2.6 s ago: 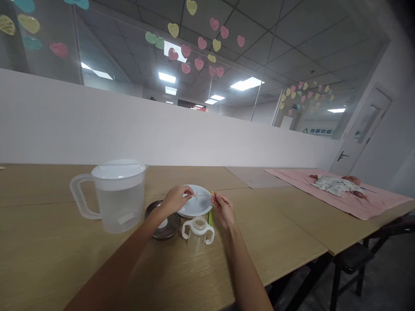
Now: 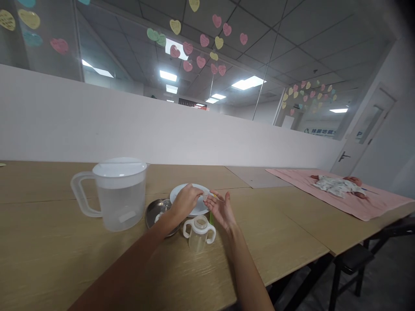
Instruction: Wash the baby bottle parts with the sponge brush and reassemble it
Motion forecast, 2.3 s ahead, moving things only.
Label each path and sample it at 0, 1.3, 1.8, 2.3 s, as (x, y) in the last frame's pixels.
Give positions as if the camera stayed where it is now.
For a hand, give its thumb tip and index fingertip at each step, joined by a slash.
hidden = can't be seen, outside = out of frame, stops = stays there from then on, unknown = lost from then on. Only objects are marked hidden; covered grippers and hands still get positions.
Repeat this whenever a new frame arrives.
clear silicone bottle nipple: (205, 196) (210, 193) (202, 186) (198, 180)
thin wire straw brush: (209, 199) (225, 200) (235, 212) (231, 201)
left hand: (197, 195)/(202, 199) (202, 195)/(210, 196) (196, 186)/(202, 186) (196, 184)/(197, 181)
right hand: (227, 191)/(212, 192) (230, 194)/(230, 199) (250, 207)/(245, 210) (238, 200)/(231, 203)

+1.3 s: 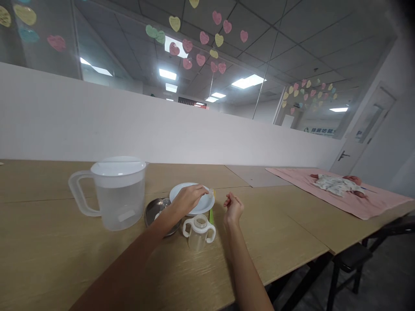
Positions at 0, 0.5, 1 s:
clear silicone bottle nipple: (209, 192) (202, 185) (197, 179)
thin wire straw brush: (225, 200) (235, 211) (231, 201)
left hand: (201, 194)/(210, 195) (196, 185)/(202, 186) (196, 184)/(197, 180)
right hand: (230, 194)/(230, 198) (251, 206)/(245, 209) (238, 199)/(231, 202)

